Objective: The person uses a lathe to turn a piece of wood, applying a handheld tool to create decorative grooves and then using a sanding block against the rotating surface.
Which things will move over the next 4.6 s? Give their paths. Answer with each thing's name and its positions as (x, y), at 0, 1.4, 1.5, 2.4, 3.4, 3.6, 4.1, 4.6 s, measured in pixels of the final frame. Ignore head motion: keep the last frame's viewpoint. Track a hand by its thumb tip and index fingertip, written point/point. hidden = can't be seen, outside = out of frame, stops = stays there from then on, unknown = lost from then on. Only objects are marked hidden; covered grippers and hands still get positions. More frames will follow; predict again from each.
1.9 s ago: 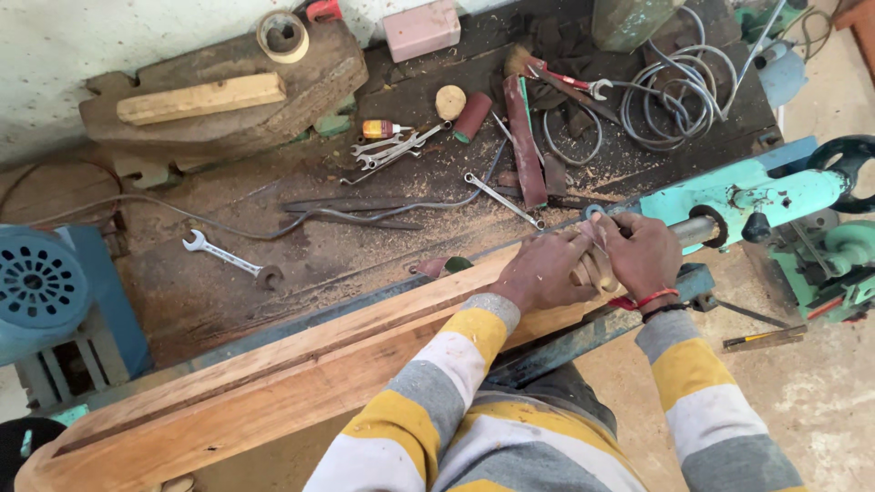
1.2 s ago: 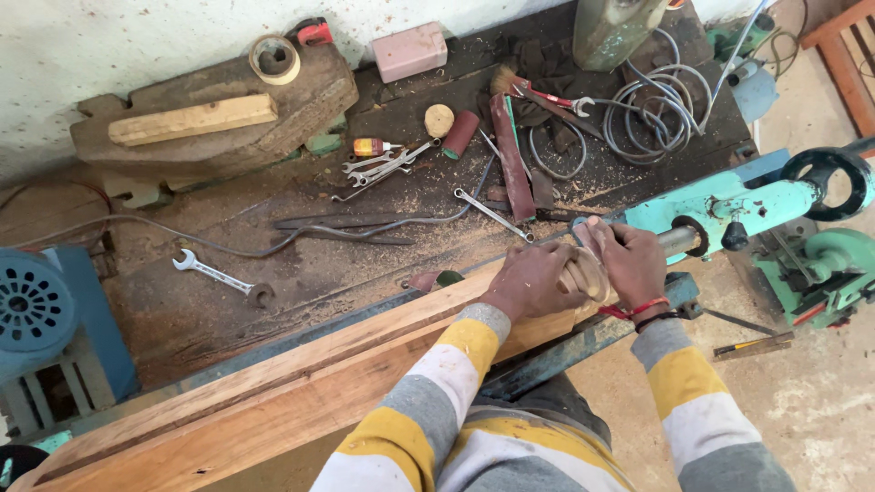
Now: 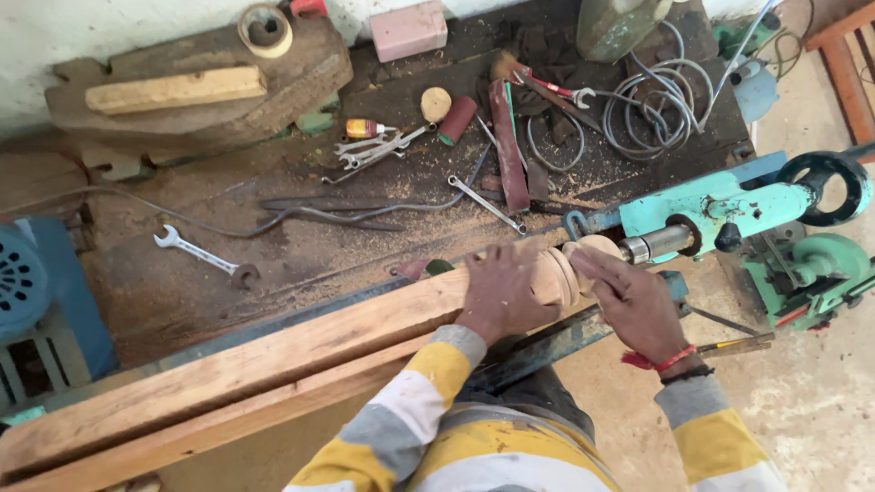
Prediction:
long wooden post with turned end: (301, 364) (293, 362) (293, 359) (293, 367) (289, 371) (279, 367) (283, 368) (283, 361)
reddish folded sandpaper strip: (591, 267) (564, 274) (564, 269) (568, 284) (569, 288) (551, 262) (568, 291) (551, 268)
left hand: (559, 315)/(532, 238) (532, 321)/(487, 248) (529, 320)/(489, 248) (528, 319)/(486, 248) (530, 324)/(488, 259) (524, 307)/(494, 271) (530, 341)/(489, 262) (501, 311)/(478, 278)
right hand: (596, 280)/(587, 247) (575, 289)/(551, 258) (568, 281)/(545, 256) (589, 307)/(562, 272) (578, 301)/(559, 267) (556, 282)/(539, 248) (573, 297)/(550, 263) (557, 274)/(540, 248)

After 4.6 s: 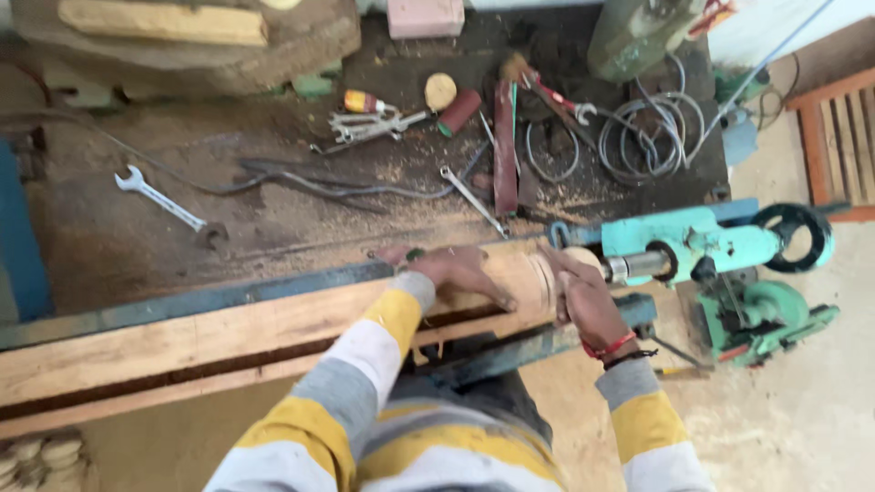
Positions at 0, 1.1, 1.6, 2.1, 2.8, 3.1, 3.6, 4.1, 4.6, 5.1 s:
long wooden post with turned end: (271, 338) (280, 346) (282, 342) (272, 354) (274, 351) (268, 344) (273, 348) (271, 362) (268, 347) (262, 347)
reddish folded sandpaper strip: (558, 271) (571, 283) (565, 279) (561, 287) (564, 290) (562, 278) (561, 278) (563, 289) (561, 278) (552, 276)
left hand: (506, 308)/(479, 273) (509, 329)/(486, 251) (518, 334)/(500, 267) (518, 315)/(492, 291) (518, 334)/(498, 255) (514, 333)/(496, 248) (532, 345)/(504, 273) (522, 330)/(501, 285) (521, 335)/(488, 258) (524, 316)/(484, 261)
right hand: (563, 278)/(549, 250) (584, 294)/(565, 264) (570, 276)/(549, 255) (571, 297)/(551, 261) (576, 303)/(554, 268) (570, 293)/(551, 273) (561, 290)/(541, 260) (567, 299)/(549, 268) (569, 288)/(554, 266) (557, 283)/(538, 258)

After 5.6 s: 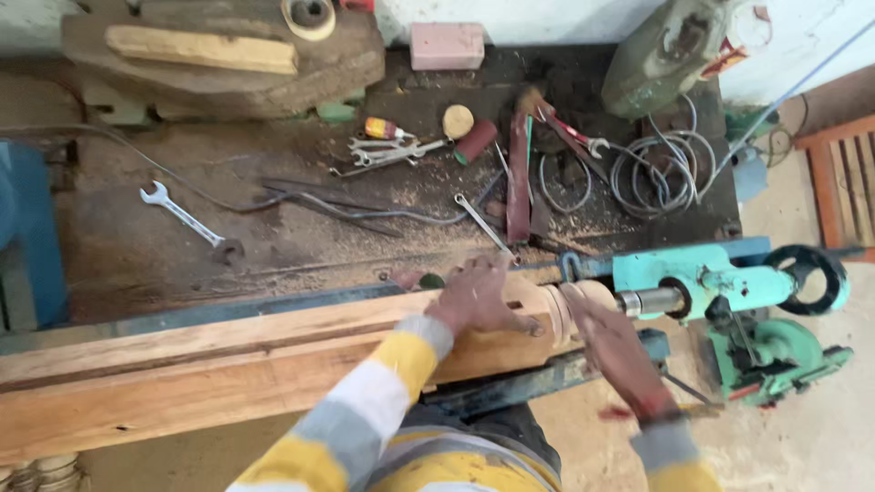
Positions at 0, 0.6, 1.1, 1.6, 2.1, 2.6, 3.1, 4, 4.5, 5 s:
reddish folded sandpaper strip: (574, 307) (580, 312) (566, 283) (575, 312) (573, 302) (578, 310) (578, 300) (583, 308) (565, 295) (580, 305)
left hand: (534, 330)/(504, 255) (538, 355)/(508, 282) (539, 356)/(521, 297) (535, 360)/(512, 278) (540, 336)/(513, 287) (528, 356)/(511, 275) (550, 361)/(518, 295) (539, 361)/(517, 288) (531, 345)/(503, 273) (535, 348)/(509, 270)
right hand: (585, 319)/(568, 293) (592, 323)/(574, 293) (562, 287)/(548, 271) (587, 328)/(573, 301) (571, 306)/(551, 286) (589, 319)/(574, 293) (577, 304)/(560, 289) (593, 320)/(570, 289) (568, 300)/(554, 279) (591, 331)/(572, 295)

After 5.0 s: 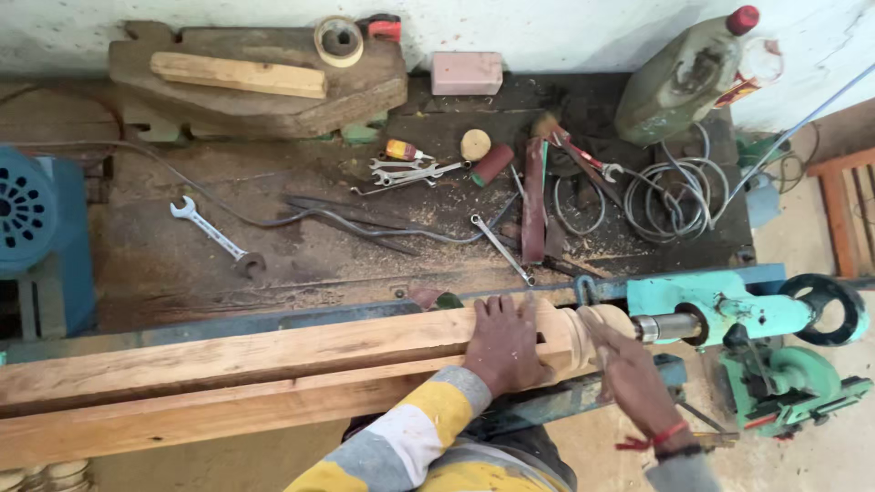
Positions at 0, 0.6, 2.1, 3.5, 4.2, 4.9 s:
long wooden post with turned end: (301, 373) (298, 376) (304, 394) (301, 382) (312, 384) (320, 378)
reddish folded sandpaper strip: (593, 329) (587, 332) (589, 332) (576, 325) (586, 328) (590, 335)
left hand: (548, 371)/(524, 293) (547, 390)/(523, 302) (551, 381)/(517, 312) (560, 369)/(519, 323) (567, 391)/(533, 332) (556, 393)/(527, 339)
right hand: (604, 356)/(585, 319) (599, 350)/(580, 320) (598, 338)/(578, 310) (580, 334)/(559, 318) (590, 340)/(573, 320) (596, 338)/(577, 311)

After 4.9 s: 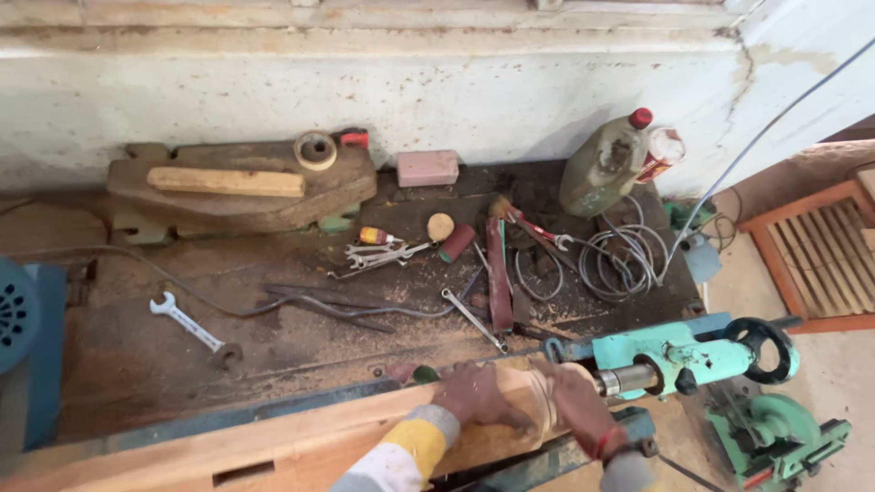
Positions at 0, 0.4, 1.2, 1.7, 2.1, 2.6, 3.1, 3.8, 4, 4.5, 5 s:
long wooden post with turned end: (294, 452) (289, 451) (295, 450) (324, 442) (385, 421) (434, 396) (448, 389) (291, 463) (293, 463) (289, 455) (286, 455)
reddish folded sandpaper strip: (550, 374) (552, 382) (561, 383) (561, 378) (568, 388) (571, 386) (606, 360) (581, 360) (584, 360) (585, 361) (576, 352)
left hand: (524, 435)/(495, 388) (530, 441)/(486, 361) (531, 445)/(496, 361) (532, 434)/(506, 355) (519, 395)/(512, 355) (506, 378)/(503, 358) (551, 378)/(549, 358) (566, 425)/(556, 384) (568, 424)/(570, 387) (557, 434)/(550, 378) (556, 431)/(544, 380)
right hand: (555, 377)/(535, 353) (558, 394)/(538, 370) (567, 390)/(550, 373) (563, 381)/(553, 367) (569, 388)/(555, 367) (572, 364)/(563, 344) (624, 370)/(608, 338) (597, 380)/(582, 347) (599, 381)/(583, 346) (599, 379)/(584, 351) (599, 362)/(581, 342)

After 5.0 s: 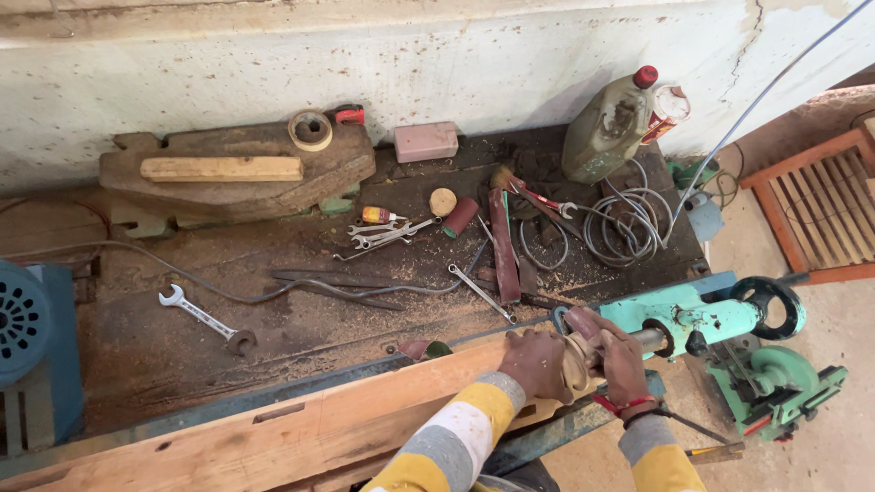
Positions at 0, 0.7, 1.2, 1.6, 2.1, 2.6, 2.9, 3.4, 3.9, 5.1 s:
long wooden post with turned end: (301, 436) (297, 444) (296, 451) (306, 444) (307, 439) (331, 432) (324, 437) (330, 430) (332, 431) (324, 434)
reddish folded sandpaper strip: (582, 325) (577, 326) (577, 324) (582, 316) (592, 327) (617, 366) (557, 402) (485, 379) stops
small thin brown sanding piece: hidden hidden hidden hidden hidden hidden hidden (549, 349) (537, 356) (531, 355)
left hand: (565, 403)/(552, 353) (574, 393)/(555, 361) (574, 391)/(566, 351) (563, 392)/(537, 340) (564, 381)/(543, 351) (549, 432)/(536, 403) (539, 385)/(540, 386) (466, 356)/(458, 355) (463, 357)/(455, 358) (471, 355)/(460, 358)
right hand: (606, 333)/(588, 314) (598, 328)/(580, 311) (599, 329)/(579, 311) (597, 328)/(582, 302) (607, 343)/(598, 318) (639, 375)/(621, 352) (569, 388)/(548, 374) (554, 393)/(542, 333) (560, 402)/(532, 348) (539, 380)/(516, 336)

